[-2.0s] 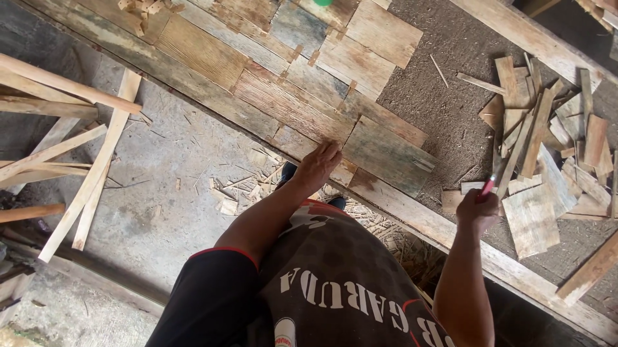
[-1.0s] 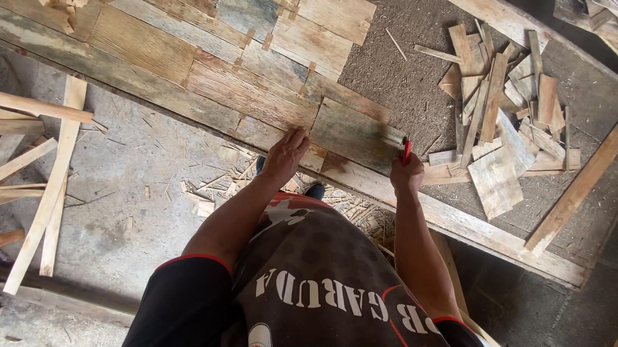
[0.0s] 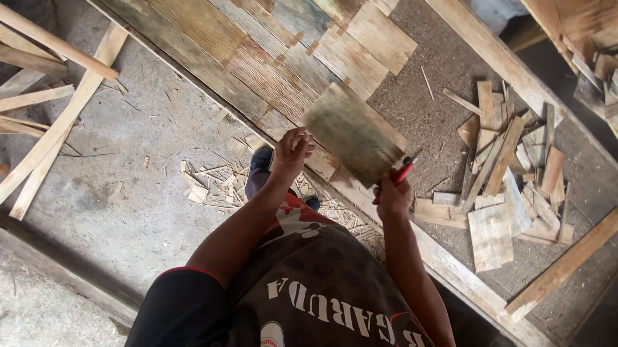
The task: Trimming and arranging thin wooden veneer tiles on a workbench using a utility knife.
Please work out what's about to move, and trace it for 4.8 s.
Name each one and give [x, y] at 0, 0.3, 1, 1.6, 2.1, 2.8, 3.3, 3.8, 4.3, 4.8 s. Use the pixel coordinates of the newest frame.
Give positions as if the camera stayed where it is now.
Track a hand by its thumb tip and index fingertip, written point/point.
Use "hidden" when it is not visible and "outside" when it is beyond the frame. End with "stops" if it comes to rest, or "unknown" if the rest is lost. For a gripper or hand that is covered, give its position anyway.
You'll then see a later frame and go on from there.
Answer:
grey-green wooden veneer tile: [352, 133] [305, 95] [243, 31] [244, 32] [245, 32] [248, 36] [247, 32] [244, 38] stops
red utility knife: [403, 173] [359, 127] [312, 64] [312, 66] [312, 64] [313, 64] [311, 59] [292, 38] [239, 15] [238, 14]
left hand: [306, 137]/[306, 131] [274, 108]/[267, 97] [246, 66]/[225, 38] [249, 62]/[227, 36] [249, 61]/[229, 36] [248, 61]/[228, 35] [247, 60]/[229, 35] [251, 57]/[235, 42] [254, 64]/[229, 21] [254, 63]/[228, 16]
right hand: [386, 173]/[387, 171] [343, 136]/[349, 132] [296, 77]/[302, 73] [297, 78]/[303, 75] [297, 78]/[303, 74] [298, 78]/[303, 75] [296, 74]/[301, 72] [287, 44]/[292, 40] [248, 26]/[242, 8] [252, 24]/[244, 4]

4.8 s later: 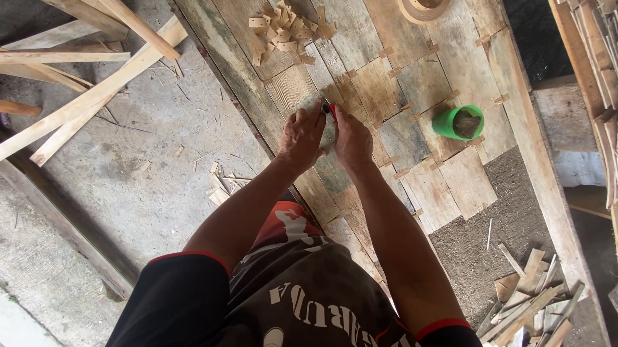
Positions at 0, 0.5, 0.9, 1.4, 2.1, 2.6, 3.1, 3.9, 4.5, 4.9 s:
grey-green wooden veneer tile: [326, 143] [327, 142] [327, 142] [327, 141] [328, 136] [325, 136] [325, 137] [322, 134] [325, 131] [329, 130]
red utility knife: [330, 109] [330, 107] [330, 107] [330, 107] [334, 103] [335, 106] [334, 107] [331, 101] [340, 101] [357, 113]
left hand: [322, 157]/[320, 109] [323, 157]/[321, 108] [323, 157]/[321, 107] [324, 158]/[322, 109] [327, 148]/[315, 96] [322, 132]/[299, 96] [324, 153]/[310, 112] [323, 152]/[311, 111] [318, 125]/[292, 86] [313, 137]/[297, 96]
right hand: [339, 125]/[341, 103] [339, 125]/[341, 102] [339, 126]/[340, 102] [341, 126]/[341, 102] [341, 124]/[342, 99] [343, 126]/[345, 100] [344, 126]/[344, 101] [340, 124]/[344, 98] [345, 118]/[348, 97] [346, 122]/[363, 109]

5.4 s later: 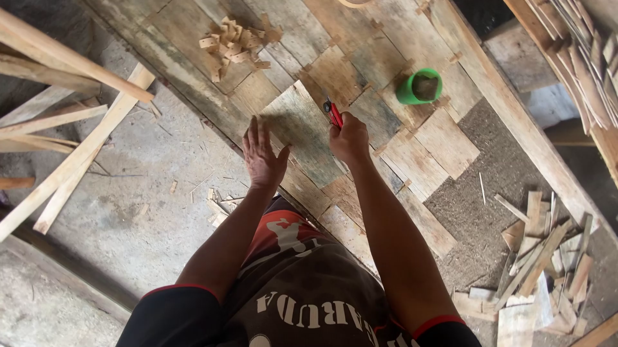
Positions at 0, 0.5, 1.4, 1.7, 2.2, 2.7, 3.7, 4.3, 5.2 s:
grey-green wooden veneer tile: [303, 133] [399, 187] [461, 259] [457, 255] [462, 258] stops
red utility knife: [334, 115] [436, 200] [477, 275] [472, 268] [479, 254] [474, 250] [477, 250] [472, 253] [465, 260]
left hand: [291, 149]/[270, 122] [366, 196]/[370, 178] [434, 251]/[446, 240] [435, 251]/[447, 241] [430, 280]/[459, 259] [427, 279]/[457, 259] [424, 286]/[459, 262] [426, 286]/[460, 261] [427, 281]/[461, 259]
right hand: [333, 126]/[339, 125] [421, 202]/[419, 205] [467, 274]/[466, 276] [466, 270]/[462, 270] [473, 267]/[486, 254] [467, 261]/[481, 251] [473, 264]/[479, 249] [466, 269]/[475, 253] [460, 280]/[471, 261]

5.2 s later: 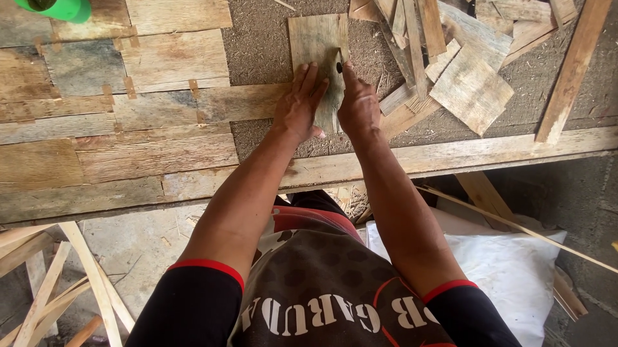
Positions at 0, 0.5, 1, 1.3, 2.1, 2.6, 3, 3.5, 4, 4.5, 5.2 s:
red utility knife: [341, 69] [342, 79] [342, 89] [342, 94] [344, 106] [346, 112] [346, 121] [345, 130] [346, 129] [347, 140] [350, 145]
left hand: [321, 136]/[327, 77] [320, 134]/[327, 75] [317, 134]/[325, 74] [312, 130]/[326, 72] [289, 102]/[331, 70] [291, 94]/[332, 69] [294, 96]/[333, 69] [316, 127]/[328, 68] [338, 126]/[329, 66] stops
right hand: [358, 96]/[349, 63] [359, 110]/[348, 74] [359, 116]/[348, 82] [360, 122]/[350, 87] [361, 134]/[349, 100] [364, 141]/[351, 107] [364, 150]/[353, 117] [363, 159]/[355, 126] [362, 161]/[355, 128] [362, 171]/[355, 138] [366, 177]/[356, 146]

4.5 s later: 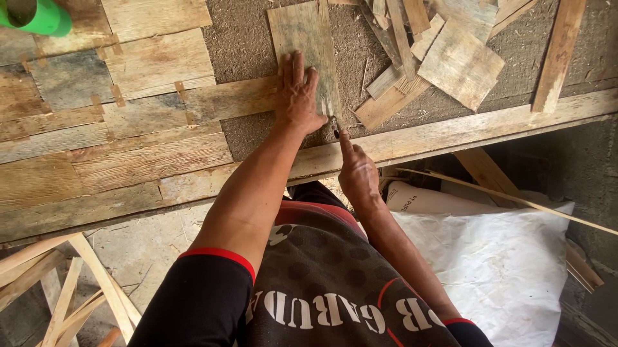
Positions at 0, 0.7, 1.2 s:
red utility knife: [337, 132] [341, 137] [334, 60]
right hand: [355, 162]/[345, 130] [359, 168]/[346, 138] [344, 75]/[337, 56]

